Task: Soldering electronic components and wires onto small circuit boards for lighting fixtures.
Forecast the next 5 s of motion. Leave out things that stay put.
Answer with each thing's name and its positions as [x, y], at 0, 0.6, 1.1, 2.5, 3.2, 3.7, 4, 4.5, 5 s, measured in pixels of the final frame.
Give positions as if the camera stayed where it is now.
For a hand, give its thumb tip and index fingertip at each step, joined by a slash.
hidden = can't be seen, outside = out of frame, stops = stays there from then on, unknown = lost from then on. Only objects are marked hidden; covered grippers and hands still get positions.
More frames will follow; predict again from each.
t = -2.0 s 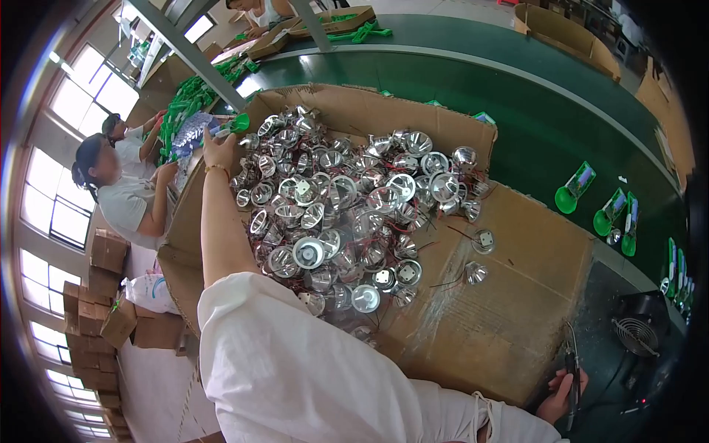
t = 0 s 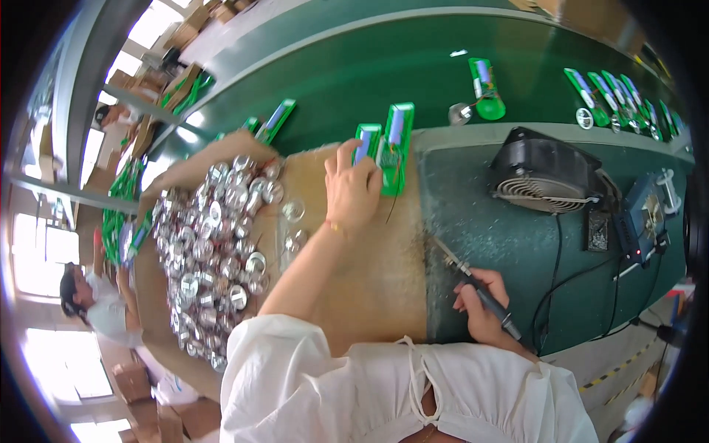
soldering iron: [479, 290] [486, 285] [443, 320] [428, 308] [429, 309] [459, 307] [493, 292] [512, 288] [501, 304]
green lamp housing with battery: [367, 144] [352, 265] [352, 265] [352, 265] [352, 265] [352, 265] [353, 265] [378, 133] [378, 133]
silver LED reflector with wires: [296, 240] [296, 240] [326, 321] hidden hidden hidden [333, 330] [347, 155] [347, 155]
silver LED reflector with wires: [292, 210] [292, 210] [292, 210] [292, 210] [292, 210] [292, 210] [292, 210] [292, 210] [329, 298]
left hand: [375, 169]/[373, 168] [286, 260]/[290, 255] [323, 295]/[328, 294] [347, 282]/[346, 287] [353, 285]/[349, 287] [351, 285]/[347, 286] [342, 284]/[343, 285] [303, 157]/[284, 168] [340, 278]/[329, 268]
right hand: [461, 287]/[466, 272] [482, 286]/[483, 272] [429, 323]/[435, 309] [412, 306]/[421, 298] [414, 306]/[422, 301] [450, 302]/[456, 293] [490, 289]/[493, 280] [504, 280]/[505, 275] [496, 296]/[496, 291]

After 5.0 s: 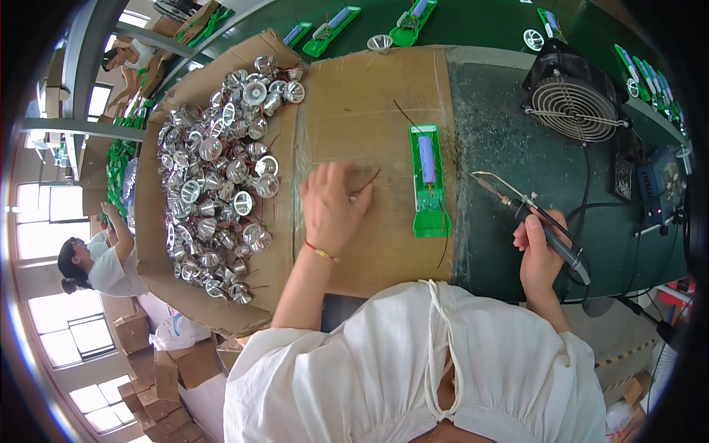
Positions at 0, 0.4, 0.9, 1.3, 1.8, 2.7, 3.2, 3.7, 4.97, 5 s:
soldering iron: [536, 225] [529, 248] [510, 252] [514, 249] [515, 250] [507, 246] [509, 243] [538, 231] [536, 219] [537, 220]
green lamp housing with battery: [428, 181] [428, 181] [428, 181] [428, 181] [428, 181] [428, 181] [428, 181] [468, 94] [499, 28] [499, 28]
silver LED reflector with wires: [350, 199] hidden hidden hidden [403, 253] [408, 254] [409, 254] [444, 150] [468, 39] [468, 39]
left hand: [363, 182]/[352, 168] [386, 203]/[383, 201] [419, 212]/[413, 215] [420, 211]/[413, 215] [413, 217]/[411, 215] [418, 213]/[411, 216] [417, 211]/[409, 216] [441, 123]/[434, 126] [282, 112]/[279, 111] [282, 111]/[281, 110]
right hand: [531, 214]/[531, 211] [516, 239]/[519, 234] [488, 243]/[497, 237] [494, 241]/[502, 234] [500, 242]/[507, 235] [484, 235]/[491, 231] [495, 233]/[500, 227] [521, 218]/[528, 216] [526, 212]/[531, 207] [527, 212]/[531, 208]

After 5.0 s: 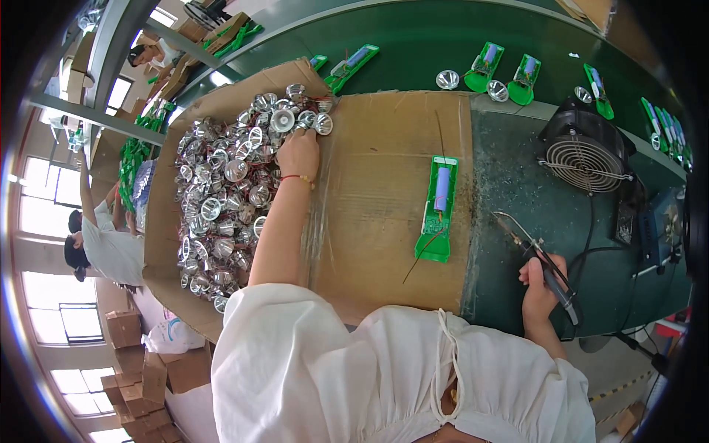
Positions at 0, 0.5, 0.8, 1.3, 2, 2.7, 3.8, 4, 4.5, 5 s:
soldering iron: [542, 265] [524, 274] [509, 277] [506, 277] [514, 280] [507, 277] [520, 273] [532, 269] [528, 261] [530, 254]
green lamp housing with battery: [350, 66] [350, 66] [350, 66] [350, 66] [350, 66] [350, 66] [350, 66] [350, 66] [397, 56] [414, 111]
silver LED reflector with wires: hidden [403, 255] hidden hidden hidden hidden [411, 264] [429, 209] [459, 88] [459, 88]
left hand: [314, 137]/[312, 136] [404, 220]/[406, 223] [428, 234]/[423, 235] [430, 238]/[425, 238] [425, 237]/[422, 234] [425, 237]/[419, 237] [429, 233]/[415, 238] [420, 238]/[414, 236] [433, 76]/[423, 68] [414, 147]/[412, 110]
right hand: [533, 257]/[538, 253] [507, 269]/[515, 259] [489, 269]/[498, 262] [488, 267]/[497, 263] [500, 271]/[506, 267] [491, 269]/[499, 263] [504, 262]/[510, 258] [519, 261]/[524, 258] [514, 252]/[520, 251] [514, 247]/[520, 246]

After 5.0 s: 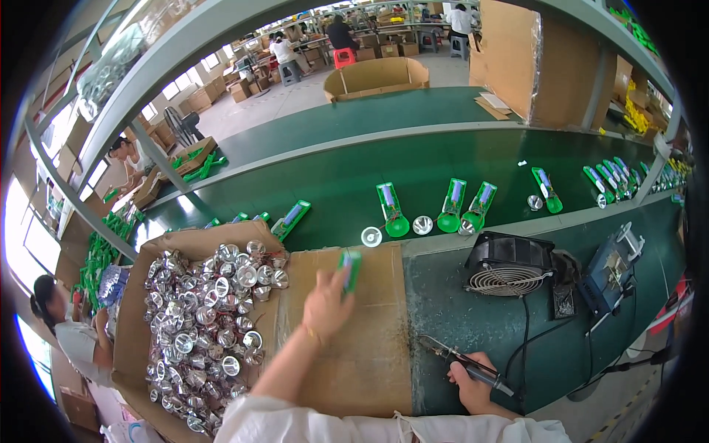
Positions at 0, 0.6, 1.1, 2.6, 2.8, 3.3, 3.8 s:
soldering iron: [471, 364] [474, 364] [472, 364] [477, 366] [479, 368] [447, 405] [444, 403]
green lamp housing with battery: [349, 269] [369, 365] stops
silver LED reflector with wires: hidden hidden hidden hidden [272, 373] [352, 422] [358, 424]
silver LED reflector with wires: hidden hidden [255, 321] [307, 370] stops
left hand: [353, 297]/[348, 264] [213, 291]/[190, 279] [278, 332]/[269, 328] [271, 345]/[272, 334] [301, 369]/[302, 349] [365, 389]/[361, 389] [367, 386]/[362, 388]
right hand: [454, 363]/[460, 360] [454, 358]/[460, 356] [455, 357]/[459, 355] [461, 360]/[463, 355] [461, 362]/[465, 358] [425, 403]/[433, 395] [423, 400]/[429, 396]

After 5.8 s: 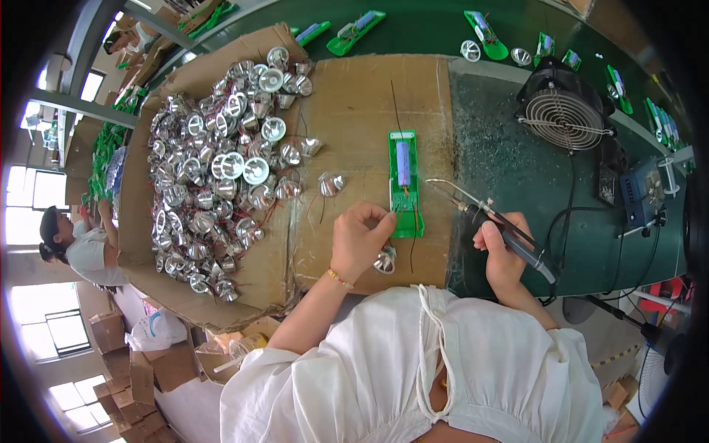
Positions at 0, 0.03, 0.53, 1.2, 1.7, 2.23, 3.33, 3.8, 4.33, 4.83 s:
soldering iron: [498, 229] [501, 225] [523, 210] [524, 202] [515, 234] [560, 254] [656, 186] [656, 176] [668, 251] [561, 211]
green lamp housing with battery: [404, 184] [403, 181] [415, 66] [454, 23] stops
silver LED reflector with wires: [384, 260] [383, 258] [405, 123] [446, 53] stops
left hand: [391, 211]/[386, 217] [390, 212]/[385, 218] [405, 91]/[398, 104] unknown
right hand: [486, 222]/[492, 219] [489, 220]/[494, 217] [509, 196]/[512, 200] [505, 189]/[508, 192] [506, 217]/[504, 218] [558, 240]/[554, 237] [649, 165]/[647, 166] [651, 166]/[649, 166] [665, 228]/[663, 218] [547, 195]/[544, 195]

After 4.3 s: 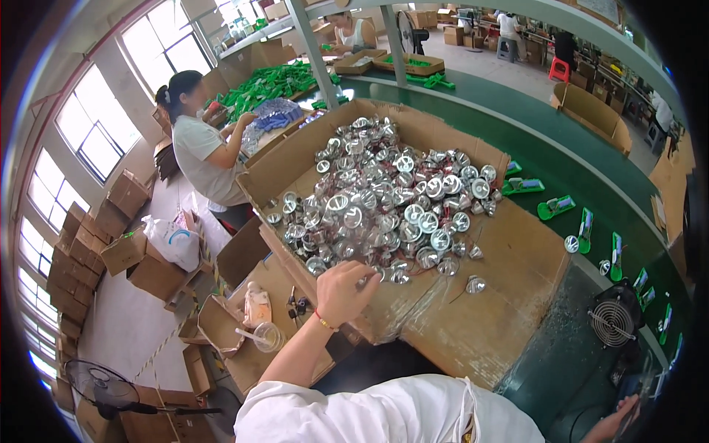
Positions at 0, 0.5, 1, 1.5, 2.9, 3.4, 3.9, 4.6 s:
soldering iron: [629, 415] [573, 364] [569, 350] [573, 349] [552, 344] [547, 344] [558, 341] [537, 353]
green lamp housing with battery: [556, 206] [556, 206] [556, 206] [556, 206] [556, 206] [563, 215] [512, 286] [512, 286]
silver LED reflector with wires: [474, 285] [474, 285] [474, 285] [474, 285] [474, 285] [474, 285] [474, 285] [476, 321]
left hand: [374, 274]/[369, 274] [343, 232]/[330, 208] [305, 170]/[294, 171] [336, 153]/[337, 156] [500, 187]/[502, 174] [544, 235]/[539, 225] [493, 278]/[486, 261] [493, 291]/[492, 291]
right hand: [634, 397]/[636, 393] [570, 351]/[568, 352] [572, 341]/[569, 337] [580, 344]/[574, 339] [548, 336]/[546, 333] [545, 337]/[542, 334] [559, 334]/[554, 332] [526, 346]/[532, 342]

